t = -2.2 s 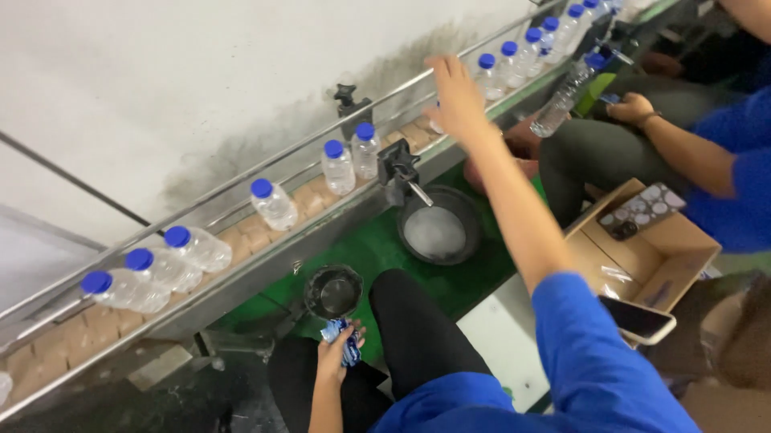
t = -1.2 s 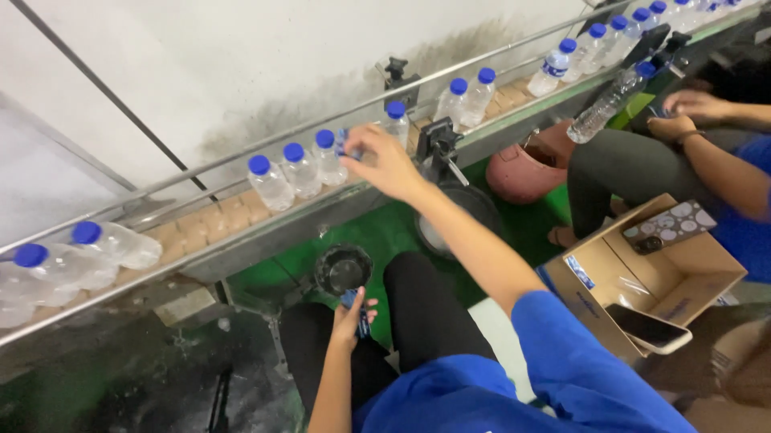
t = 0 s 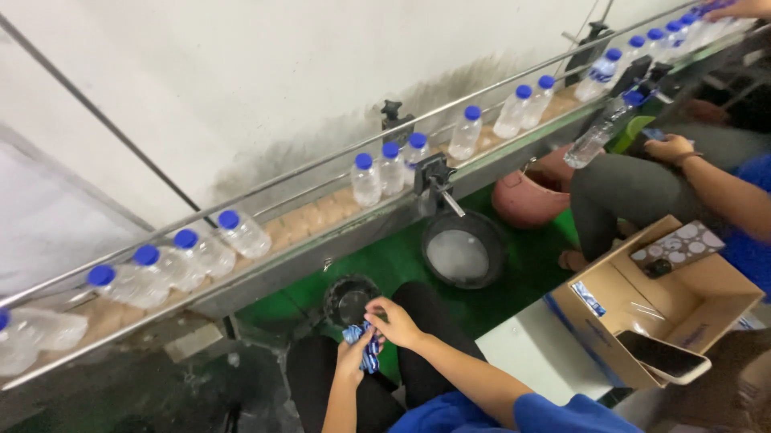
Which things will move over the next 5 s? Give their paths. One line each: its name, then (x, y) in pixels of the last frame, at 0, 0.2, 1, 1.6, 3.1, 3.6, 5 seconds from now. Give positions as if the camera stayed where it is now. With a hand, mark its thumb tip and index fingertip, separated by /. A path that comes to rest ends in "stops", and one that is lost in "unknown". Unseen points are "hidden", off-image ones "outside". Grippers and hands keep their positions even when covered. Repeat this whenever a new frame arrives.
blue sleeve label: hidden hidden (313, 278) (298, 199) (420, 160) (420, 160) hidden
blue sleeve label: hidden hidden hidden hidden (348, 316) hidden (414, 168)
left hand: (374, 326)/(374, 327) (362, 320)/(367, 326) (363, 320)/(365, 322) (369, 324)/(361, 313) (350, 318)/(360, 327) (357, 321)/(367, 326) (318, 336)/(363, 325)
right hand: (365, 316)/(366, 308) (357, 330)/(357, 322) (343, 275)/(345, 270) (333, 196)/(319, 175) (352, 310)/(356, 314) (314, 191)/(316, 171) (359, 326)/(357, 322)

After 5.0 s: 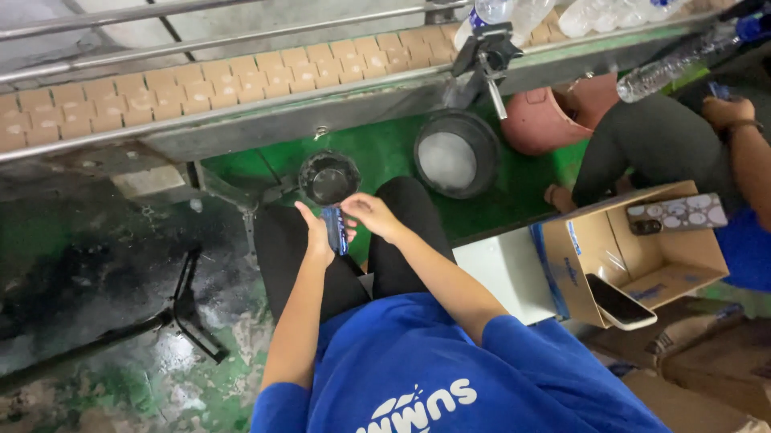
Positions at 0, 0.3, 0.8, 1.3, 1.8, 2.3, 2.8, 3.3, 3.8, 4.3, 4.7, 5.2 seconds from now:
stack of blue sleeve labels: (335, 229) (334, 228) (338, 230) (341, 228) (345, 234) (346, 233) (341, 225) (337, 221) (326, 214) (330, 215) (329, 214) (338, 220)
left hand: (295, 206)/(344, 206) (298, 203)/(342, 202) (298, 201)/(348, 210) (310, 197)/(334, 198) (321, 198)/(355, 213) (322, 194)/(346, 197) (310, 198)/(352, 207) (351, 202)/(342, 206) (338, 203)/(331, 207) (339, 202)/(331, 209) (338, 206)/(331, 208) (346, 213)/(341, 211)
right hand: (343, 207)/(341, 203) (332, 266)/(329, 197) (337, 261)/(328, 195) (334, 226)/(335, 204) (340, 215)/(332, 205) (343, 212)/(337, 210) (353, 190)/(351, 189) (345, 200)/(342, 195) (336, 212)/(340, 199) (343, 203)/(342, 201) (346, 197)/(346, 196) (350, 193)/(351, 194)

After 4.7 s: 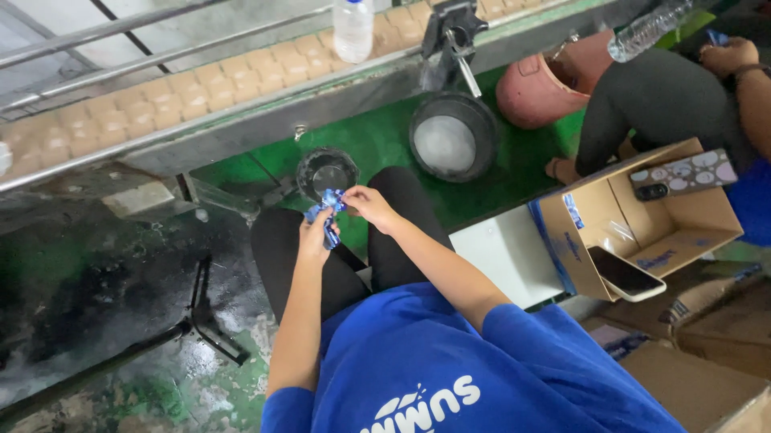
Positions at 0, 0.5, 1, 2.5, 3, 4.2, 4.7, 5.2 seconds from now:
blue sleeve label: hidden hidden hidden hidden hidden (331, 208) (348, 193) (357, 186)
left hand: (334, 207)/(327, 210) (343, 214)/(338, 212) (347, 213)/(343, 213) (346, 201)/(344, 211) (351, 204)/(348, 213) (337, 205)/(334, 211) (341, 203)/(341, 211) (297, 203)/(328, 207)
right hand: (341, 198)/(340, 197) (344, 193)/(345, 194) (342, 195)/(344, 194) (263, 18)/(270, 12) (325, 44)/(311, 10) (331, 216)/(332, 206) (350, 184)/(352, 182) (361, 177)/(364, 177)

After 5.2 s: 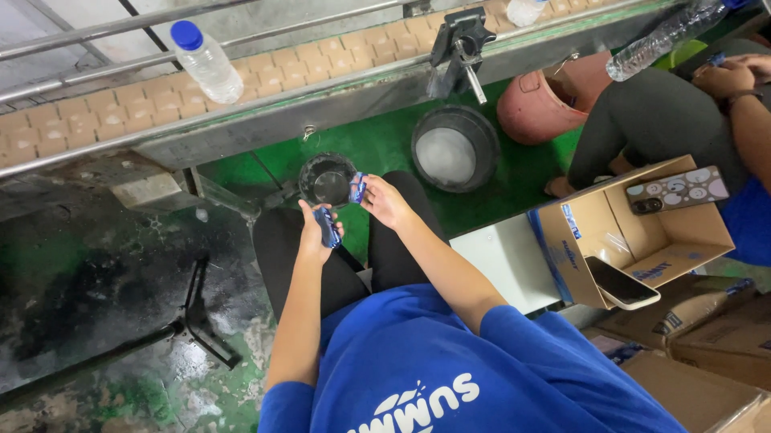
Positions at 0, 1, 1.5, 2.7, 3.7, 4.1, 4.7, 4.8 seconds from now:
stack of blue sleeve labels: (326, 227) (363, 238) (364, 235) hidden (332, 233) (331, 225) (327, 217) (327, 217)
blue sleeve label: (358, 188) (362, 101) (364, 41) (475, 12) hidden hidden hidden hidden
blue sleeve label: hidden hidden hidden hidden (353, 195) (344, 204) stops
left hand: (299, 200)/(329, 206) (375, 236)/(366, 235) (374, 239)/(367, 239) (354, 225)/(320, 207) (347, 214)/(344, 225) (344, 211)/(341, 219) (334, 205)/(331, 213) (335, 205)/(331, 212)

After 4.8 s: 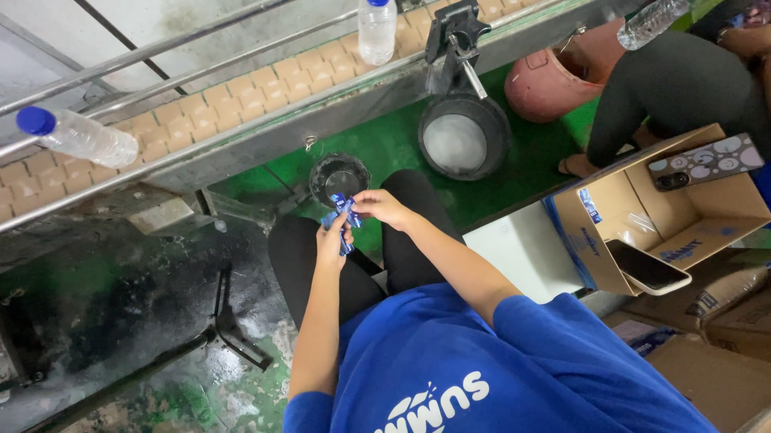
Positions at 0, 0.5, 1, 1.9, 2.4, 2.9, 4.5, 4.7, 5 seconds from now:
blue sleeve label: (351, 210) (352, 209) (352, 206) (294, 7) (346, 13) hidden hidden hidden hidden
blue sleeve label: hidden hidden hidden hidden hidden hidden hidden (196, 50) (248, 41)
right hand: (349, 208)/(348, 203) (350, 205)/(350, 200) (351, 204)/(350, 199) (306, 20)/(314, 17) (354, 30)/outside unknown

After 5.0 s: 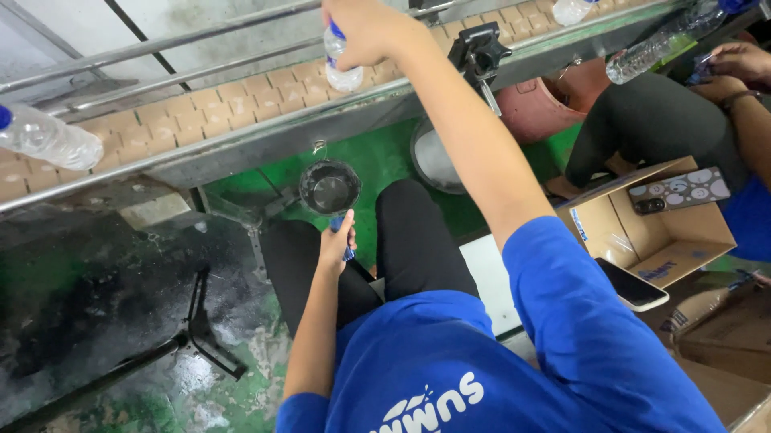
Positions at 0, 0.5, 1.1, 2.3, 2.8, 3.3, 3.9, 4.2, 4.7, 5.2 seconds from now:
stack of blue sleeve labels: (342, 233) (333, 238) (336, 247) (329, 280) (329, 256) (357, 256) (350, 249) stops
blue sleeve label: (336, 51) outside stops
blue sleeve label: hidden hidden hidden hidden hidden hidden (362, 225) (360, 212) (347, 216) (348, 218)
left hand: (352, 212)/(353, 226) (301, 216)/(338, 217) (308, 221)/(342, 237) (346, 285)/(340, 274) (342, 247)/(342, 250) (374, 242)/(367, 241) (362, 230)/(359, 233) (352, 228)/(354, 232) stops
right hand: (342, 66)/(330, 33) (347, 151)/(343, 137) (336, 231)/(338, 227) (365, 272)/(357, 269) (350, 272)/(346, 269) (366, 234)/(366, 227) (356, 208)/(355, 206) (362, 205)/(361, 203) (354, 210)/(351, 204) (352, 209)/(351, 204)

